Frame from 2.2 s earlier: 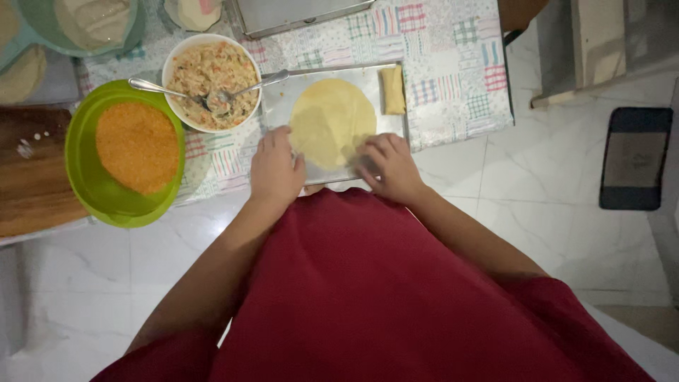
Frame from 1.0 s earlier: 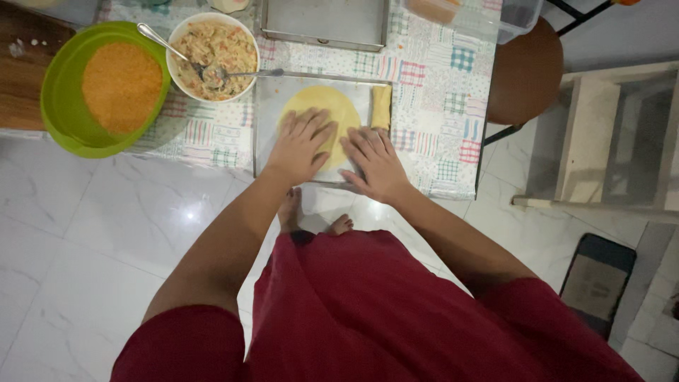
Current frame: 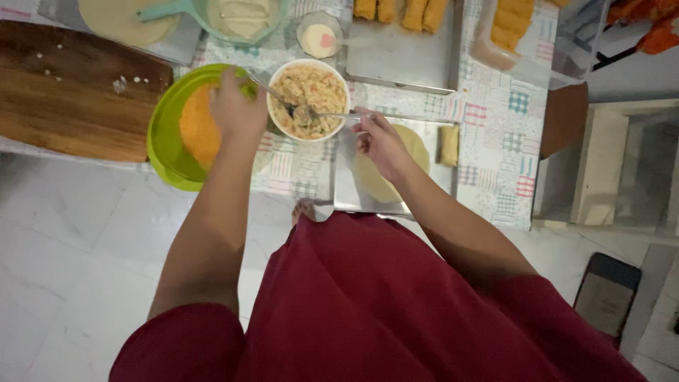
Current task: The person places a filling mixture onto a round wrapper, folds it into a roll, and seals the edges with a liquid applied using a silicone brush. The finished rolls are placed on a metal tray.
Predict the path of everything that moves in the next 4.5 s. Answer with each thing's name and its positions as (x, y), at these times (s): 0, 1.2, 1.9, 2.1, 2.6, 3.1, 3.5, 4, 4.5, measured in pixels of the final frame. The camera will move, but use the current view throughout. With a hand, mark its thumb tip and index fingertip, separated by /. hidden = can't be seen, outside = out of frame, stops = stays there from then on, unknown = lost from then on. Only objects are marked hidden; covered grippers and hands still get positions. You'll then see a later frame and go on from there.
large metal spoon: (331, 116) (344, 102) (355, 107) (347, 103) (348, 95) (337, 106) (341, 110) (351, 110) (365, 103)
small metal spoon: (269, 90) (276, 93) (288, 89) (294, 98) (274, 90) (288, 109) (293, 115) (280, 103) (288, 98)
left hand: (259, 88)/(236, 67) (268, 98)/(270, 89) (278, 100)/(281, 89) (289, 107)/(295, 98) (267, 96)/(273, 87) (282, 114)/(291, 104) (288, 125)/(296, 118) (275, 109)/(278, 98) (278, 101)/(281, 87)
right hand: (366, 121)/(357, 113) (373, 99)/(355, 105) (390, 103)/(371, 109) (381, 98)/(363, 105) (379, 99)/(365, 101) (353, 108)/(343, 107) (360, 112)/(349, 115) (384, 102)/(367, 109) (408, 105)/(389, 108)

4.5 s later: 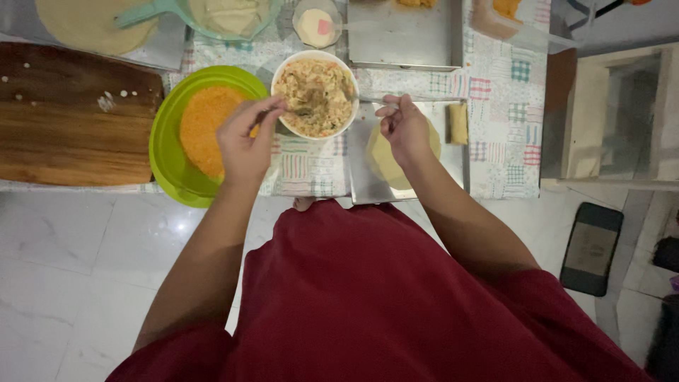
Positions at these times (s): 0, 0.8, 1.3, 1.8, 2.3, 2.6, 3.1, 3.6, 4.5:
large metal spoon: (363, 100) (402, 141) (396, 135) (405, 150) (410, 158) (412, 159) (420, 153) (418, 140) (412, 147)
small metal spoon: (284, 109) (367, 146) (356, 150) (351, 139) (356, 137) (358, 140) stops
left hand: (275, 113)/(276, 98) (364, 148)/(369, 143) (356, 155)/(361, 148) (353, 142)/(357, 136) (357, 141)/(359, 135) (360, 144)/(363, 138) (356, 144)/(360, 138) (359, 153)/(363, 145) (355, 150)/(359, 144)
right hand: (407, 96)/(388, 101) (437, 126)/(420, 137) (421, 124)/(407, 133) (435, 147)/(419, 153) (431, 159)/(421, 161) (430, 159)/(420, 163) (446, 147)/(431, 153) (461, 136)/(443, 141) (448, 142)/(430, 148)

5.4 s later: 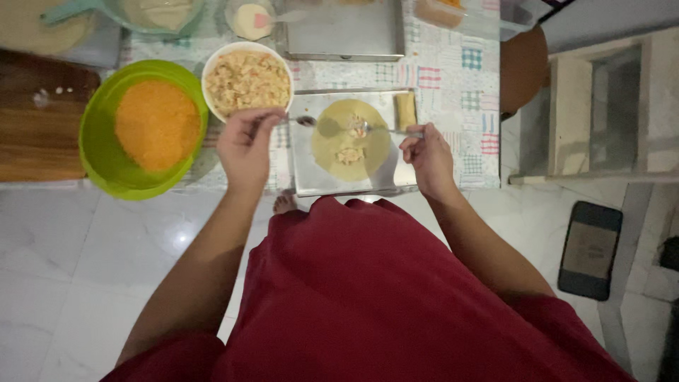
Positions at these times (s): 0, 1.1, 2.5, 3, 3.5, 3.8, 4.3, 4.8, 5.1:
large metal spoon: (388, 131) (298, 93) (284, 84) (287, 84) (328, 80) (374, 123) (354, 130) (341, 129) (361, 123)
small metal spoon: (284, 118) (224, 93) (220, 100) (196, 75) (209, 71) (282, 102) (305, 140) (298, 135) (291, 126)
left hand: (273, 118)/(268, 111) (218, 98)/(218, 89) (219, 106)/(220, 96) (176, 85)/(173, 76) (189, 81)/(185, 72) (269, 110)/(273, 102) (304, 146)/(313, 137) (295, 141)/(301, 132) (289, 134)/(293, 125)
right hand: (433, 124)/(411, 130) (325, 72)/(311, 88) (298, 72)/(288, 82) (325, 66)/(309, 77) (377, 70)/(357, 77) (417, 104)/(398, 117) (380, 115)/(367, 127) (365, 120)/(353, 128) (389, 115)/(375, 123)

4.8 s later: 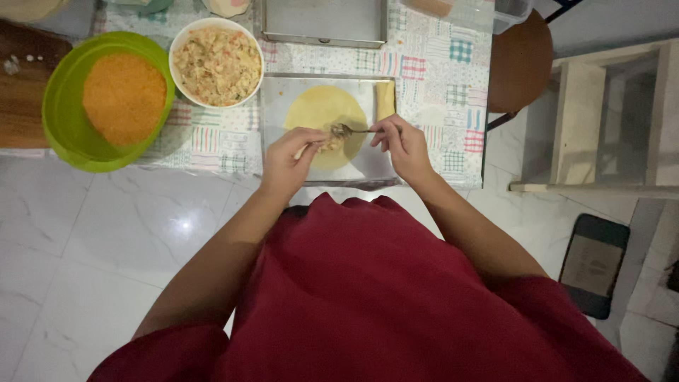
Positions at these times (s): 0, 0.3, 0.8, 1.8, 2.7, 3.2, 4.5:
large metal spoon: (363, 131) (382, 125) (386, 123) (388, 137) (385, 131) (390, 128) (400, 137)
small metal spoon: (321, 138) (314, 128) (319, 141) (320, 132) (324, 131) (319, 136) (338, 132)
left hand: (318, 144)/(325, 135) (312, 136)/(317, 127) (314, 150)/(322, 143) (313, 136)/(317, 130) (319, 134)/(321, 128) (316, 139)/(320, 132) (337, 132)/(341, 127)
right hand: (388, 123)/(374, 130) (412, 118)/(397, 125) (426, 115)/(407, 122) (424, 128)/(407, 136) (417, 121)/(400, 128) (424, 121)/(407, 128) (439, 135)/(419, 140)

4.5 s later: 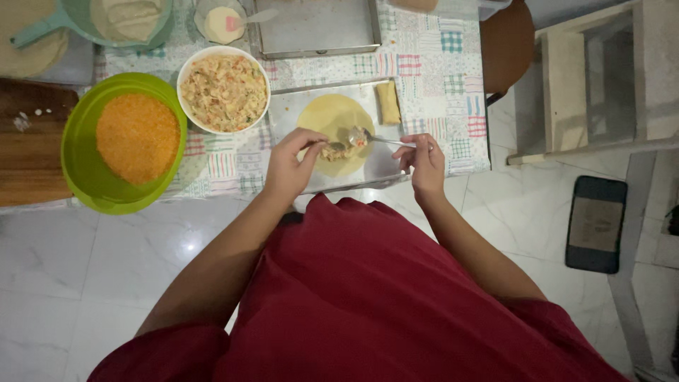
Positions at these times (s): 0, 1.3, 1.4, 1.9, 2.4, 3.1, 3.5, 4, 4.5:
large metal spoon: (386, 140) (272, 103) (267, 98) (265, 94) (269, 100) (273, 102) (276, 101) (277, 96) (322, 93)
small metal spoon: (321, 143) (198, 125) (195, 122) (202, 112) (214, 133) (205, 129) (193, 123) (206, 127) (212, 120)
left hand: (320, 144)/(323, 138) (189, 129)/(155, 107) (192, 133)/(153, 110) (186, 114)/(178, 108) (217, 134)/(216, 125) (201, 128)/(200, 122) (192, 127)/(190, 120) (205, 131)/(203, 123) (205, 128)/(204, 121)
right hand: (423, 134)/(405, 141) (314, 96)/(308, 93) (318, 93)/(313, 94) (302, 80)/(288, 85) (286, 86)/(275, 94) (289, 86)/(279, 99) (300, 80)/(287, 93) (310, 74)/(295, 85) (375, 82)/(358, 88)

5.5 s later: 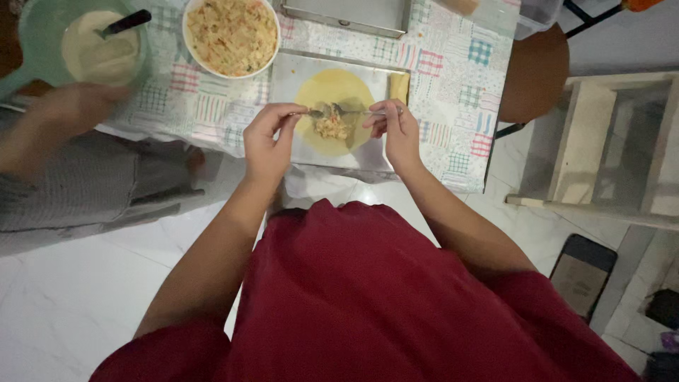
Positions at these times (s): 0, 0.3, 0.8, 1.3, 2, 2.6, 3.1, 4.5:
large metal spoon: (361, 112) (372, 112) (367, 125) (371, 131) (372, 139) (389, 136) (374, 100) (309, 77)
small metal spoon: (300, 112) (301, 120) (305, 121) (317, 126) (327, 132) (322, 120) (255, 64) (208, 52)
round yellow wrapper: (334, 111) (334, 111) (334, 111) (334, 111) (334, 111) (334, 111) (334, 111) (365, 113)
flat metal tray: (338, 112) (338, 112) (338, 112) (338, 112) (338, 112) (338, 112) (338, 112) (370, 115)
left hand: (296, 118)/(301, 110) (299, 123)/(305, 116) (304, 122)/(308, 116) (315, 128)/(322, 122) (322, 135)/(329, 129) (319, 123)/(325, 117) (235, 66)/(230, 59) (297, 101)/(330, 43)
right hand: (392, 105)/(376, 111) (405, 103)/(389, 111) (407, 118)/(391, 125) (408, 127)/(393, 133) (386, 148)/(380, 144) (429, 137)/(411, 140) (418, 109)/(399, 107) (425, 153)/(427, 140)

